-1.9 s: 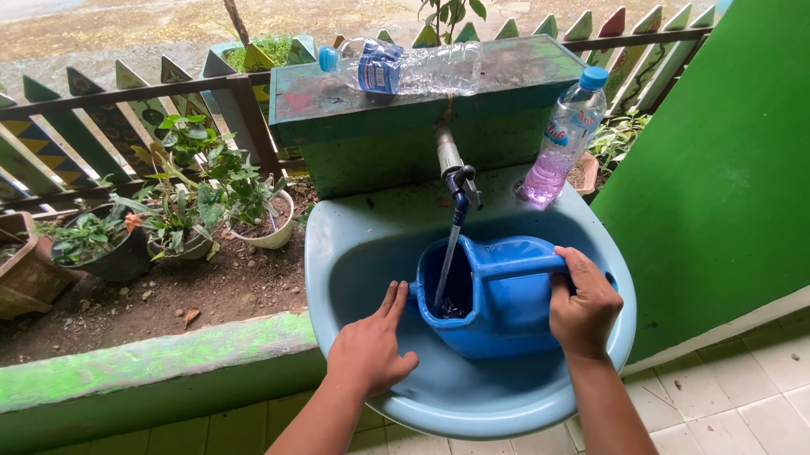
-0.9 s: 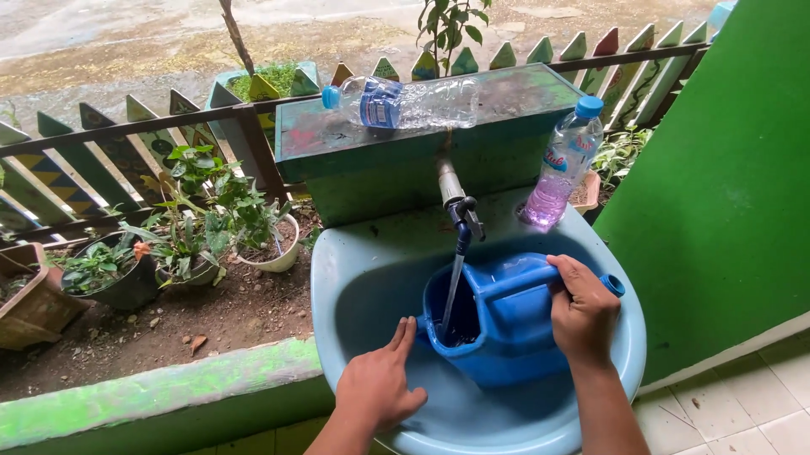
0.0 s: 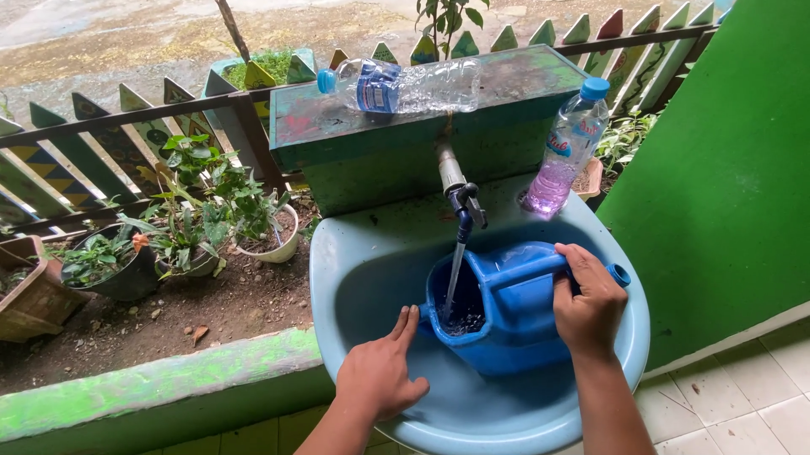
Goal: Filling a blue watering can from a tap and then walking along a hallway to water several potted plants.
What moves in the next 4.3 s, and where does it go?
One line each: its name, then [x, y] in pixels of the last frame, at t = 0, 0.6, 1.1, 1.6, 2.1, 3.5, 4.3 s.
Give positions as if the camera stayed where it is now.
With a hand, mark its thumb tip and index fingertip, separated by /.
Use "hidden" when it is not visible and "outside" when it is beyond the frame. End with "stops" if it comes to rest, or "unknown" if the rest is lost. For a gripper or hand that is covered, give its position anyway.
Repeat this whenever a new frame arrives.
right hand: [570, 271]/[558, 246] [569, 272]/[558, 248] [569, 272]/[558, 247] [569, 272]/[558, 247] [567, 273]/[560, 248] [564, 277]/[560, 248] [547, 282]/[553, 251]

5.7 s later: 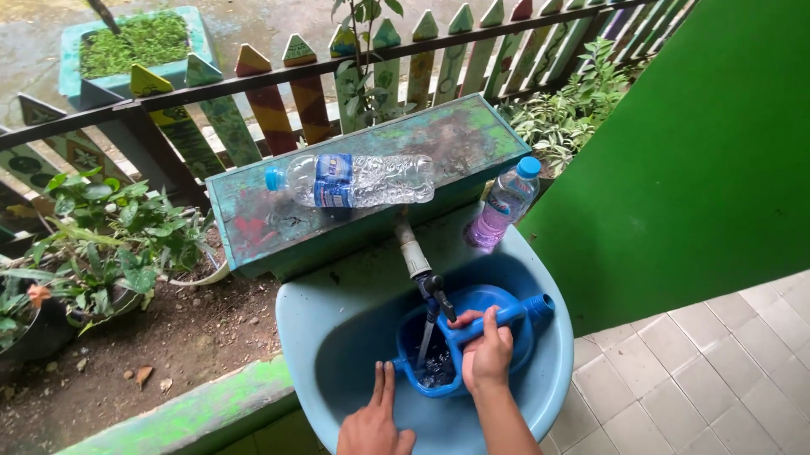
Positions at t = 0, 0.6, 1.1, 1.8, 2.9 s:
blue watering can: [463, 339] [465, 341] [472, 340] [475, 344] [451, 384]
left hand: [404, 431]/[388, 362] [391, 396]/[392, 364] [454, 320]/[454, 280] [460, 270]/[444, 266] [390, 454]/outside
right hand: [494, 307]/[470, 313] [495, 309]/[478, 319] [491, 306]/[473, 320] [489, 305]/[473, 319] [482, 358]/[491, 355]

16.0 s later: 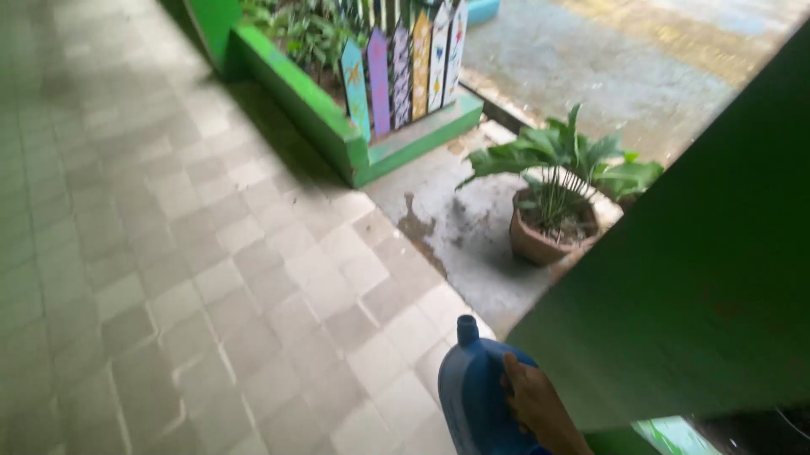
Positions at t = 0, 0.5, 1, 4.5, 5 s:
blue watering can: [487, 398] [444, 259] [491, 195] [588, 155] [600, 155]
right hand: [508, 353]/[505, 389] [482, 226]/[473, 239] [513, 179]/[506, 184] unknown

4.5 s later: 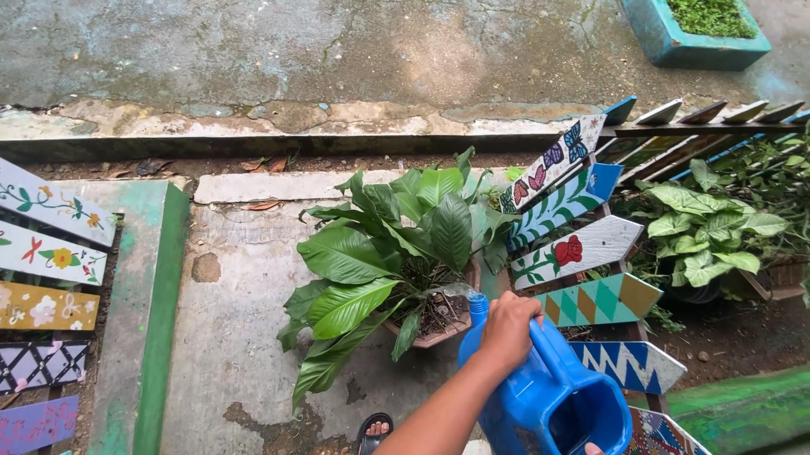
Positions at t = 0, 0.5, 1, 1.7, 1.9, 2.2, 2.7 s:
blue watering can: [542, 385] [552, 368] [536, 371] [542, 372] [524, 365] [523, 369] [543, 378]
left hand: [527, 320]/[535, 328] [544, 299]/[550, 308] [521, 305]/[529, 308] [542, 304]/[530, 306] [516, 305]/[516, 306] [526, 306]/[513, 306] [551, 311]/[542, 314]

